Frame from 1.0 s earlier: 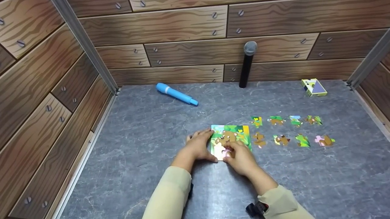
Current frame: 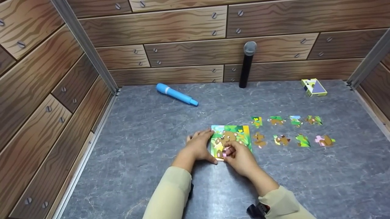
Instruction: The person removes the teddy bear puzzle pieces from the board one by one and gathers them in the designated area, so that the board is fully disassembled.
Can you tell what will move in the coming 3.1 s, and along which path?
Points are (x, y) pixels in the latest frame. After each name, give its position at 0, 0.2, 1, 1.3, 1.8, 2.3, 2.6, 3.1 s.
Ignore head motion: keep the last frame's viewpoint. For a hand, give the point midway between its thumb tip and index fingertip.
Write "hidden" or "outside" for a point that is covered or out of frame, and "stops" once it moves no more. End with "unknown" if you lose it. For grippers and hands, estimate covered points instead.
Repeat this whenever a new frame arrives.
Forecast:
yellow and pink puzzle piece with bear foot: (221, 151) (224, 150) (250, 150) (257, 153) (263, 158) (262, 161) (262, 160) hidden
right hand: (230, 154) (232, 152) (259, 152) (266, 155) (271, 160) stops

